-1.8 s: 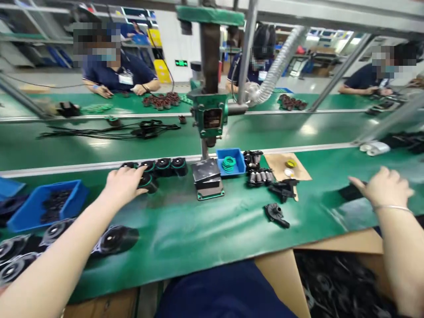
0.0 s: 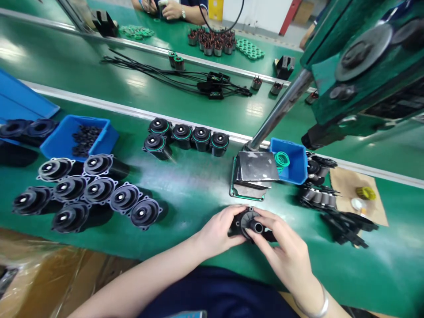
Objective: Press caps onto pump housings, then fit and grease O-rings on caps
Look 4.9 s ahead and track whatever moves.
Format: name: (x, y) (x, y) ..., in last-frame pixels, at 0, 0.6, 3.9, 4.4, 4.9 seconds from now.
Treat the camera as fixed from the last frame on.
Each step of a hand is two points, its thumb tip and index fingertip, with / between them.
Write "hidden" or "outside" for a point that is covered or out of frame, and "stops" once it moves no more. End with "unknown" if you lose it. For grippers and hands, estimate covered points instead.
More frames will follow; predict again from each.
black pump housing with green ring: (238, 224) (237, 225) (284, 181) (417, 253) outside
black pump cap with spout: (254, 225) (252, 222) (301, 170) outside outside
black pump housing with green ring: (156, 146) (156, 146) (156, 146) (156, 146) (165, 150)
left hand: (247, 237)/(247, 209) (246, 237)/(247, 209) (291, 189)/(285, 153) (291, 278)/(320, 237) (176, 136)/(160, 113)

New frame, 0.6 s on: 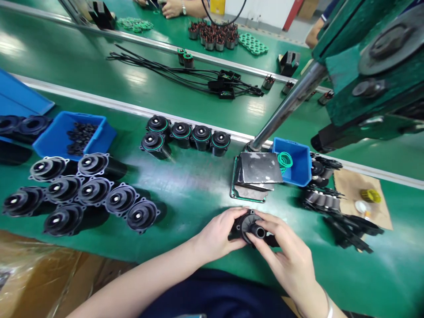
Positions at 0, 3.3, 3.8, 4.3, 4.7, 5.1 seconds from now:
black pump housing with green ring: (238, 229) (293, 188) outside outside outside hidden
black pump cap with spout: (255, 229) (310, 175) outside outside outside hidden
black pump housing with green ring: (154, 144) (154, 144) (154, 144) (164, 149) (217, 208) (244, 220)
black pump cap with spout: (346, 233) (346, 233) (346, 233) (346, 233) (349, 226) (294, 243)
left hand: (247, 241)/(249, 212) (297, 194)/(291, 155) (298, 292)/(335, 255) (175, 135)/(158, 110) (222, 219)/(226, 187) (248, 242)/(252, 205)

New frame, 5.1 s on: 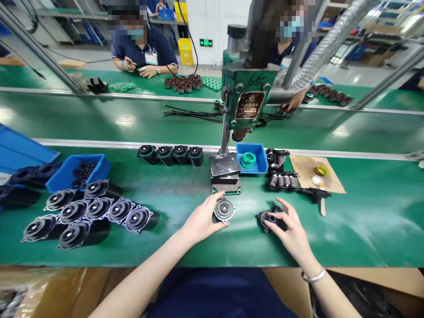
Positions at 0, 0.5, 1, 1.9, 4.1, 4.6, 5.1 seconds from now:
press lever with red grip: (298, 44) hidden hidden hidden hidden hidden (334, 40)
black pump housing with green ring: (224, 210) (225, 210) (218, 214) (218, 214) (228, 164) (230, 161) (230, 160)
black pump cap with spout: (268, 220) (255, 210) (221, 203) (220, 203) (235, 155) (236, 152) (236, 150)
left hand: (226, 225)/(224, 194) (227, 222)/(222, 200) (226, 222)/(223, 199) (226, 223)/(223, 199) (241, 167)/(230, 146) (241, 165)/(229, 145) (240, 162)/(228, 144)
right hand: (267, 222)/(269, 217) (256, 213)/(257, 209) (222, 210)/(223, 203) (223, 211)/(224, 202) unknown

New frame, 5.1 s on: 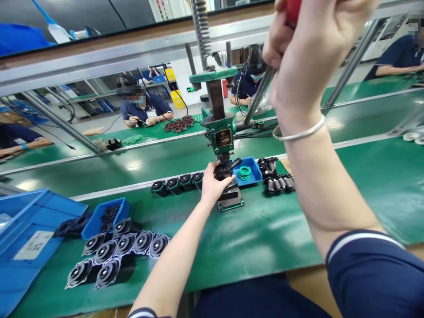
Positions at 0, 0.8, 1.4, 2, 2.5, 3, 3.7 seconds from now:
press lever with red grip: (261, 91) (239, 71) (239, 71) (239, 71) (239, 71) hidden hidden
black pump housing with green ring: (223, 177) (321, 179) (397, 181) hidden hidden hidden hidden
black pump cap with spout: (226, 168) (331, 173) (417, 177) hidden hidden hidden hidden
black pump housing with green ring: (159, 187) (164, 191) (167, 194) (236, 226) (234, 226) (227, 229) (227, 230)
black pump cap with spout: (306, 188) (306, 188) (307, 187) (285, 217) (272, 220) (236, 222) (235, 223)
left hand: (233, 177)/(220, 165) (177, 187)/(168, 172) (169, 194)/(166, 190) (238, 238)/(243, 220) (243, 240)/(232, 218) stops

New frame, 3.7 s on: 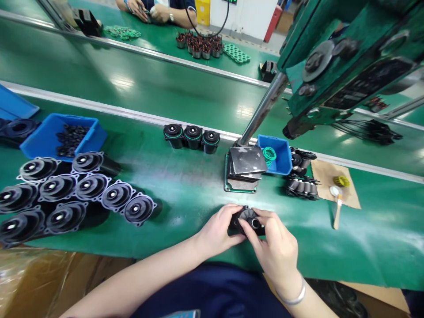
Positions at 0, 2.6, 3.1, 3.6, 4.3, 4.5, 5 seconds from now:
black pump housing with green ring: (236, 223) (266, 158) (272, 166) (280, 170) (412, 263) outside outside
black pump cap with spout: (250, 221) (284, 152) (292, 159) (299, 162) outside outside outside
left hand: (243, 234)/(243, 209) (269, 163)/(275, 140) (271, 167)/(271, 139) (275, 169)/(273, 141) (287, 249)/(303, 227) (282, 239)/(293, 226) (286, 242)/(295, 228)

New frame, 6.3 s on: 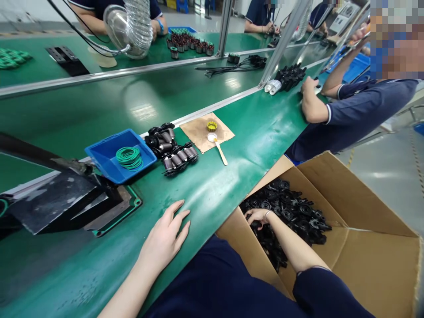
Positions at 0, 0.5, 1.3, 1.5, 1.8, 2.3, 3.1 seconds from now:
black pump housing with green ring: (4, 212) (4, 212) outside (114, 258) (158, 231) (161, 233) (160, 244)
black pump cap with spout: hidden (277, 187) (177, 235) (181, 225) (172, 232) (100, 264) (83, 276)
bunch of black pump caps: (255, 221) (274, 179) (191, 178) stops
left hand: (189, 223)/(190, 212) (187, 231)/(189, 216) outside outside/(41, 276) (137, 270)/(112, 236) (129, 271)/(104, 249) (125, 272)/(100, 251)
right hand: (244, 222)/(245, 222) (278, 196)/(274, 182) (166, 227)/(174, 209) (178, 213)/(186, 205) (180, 237)/(170, 227) (108, 259)/(101, 250) (94, 279)/(70, 274)

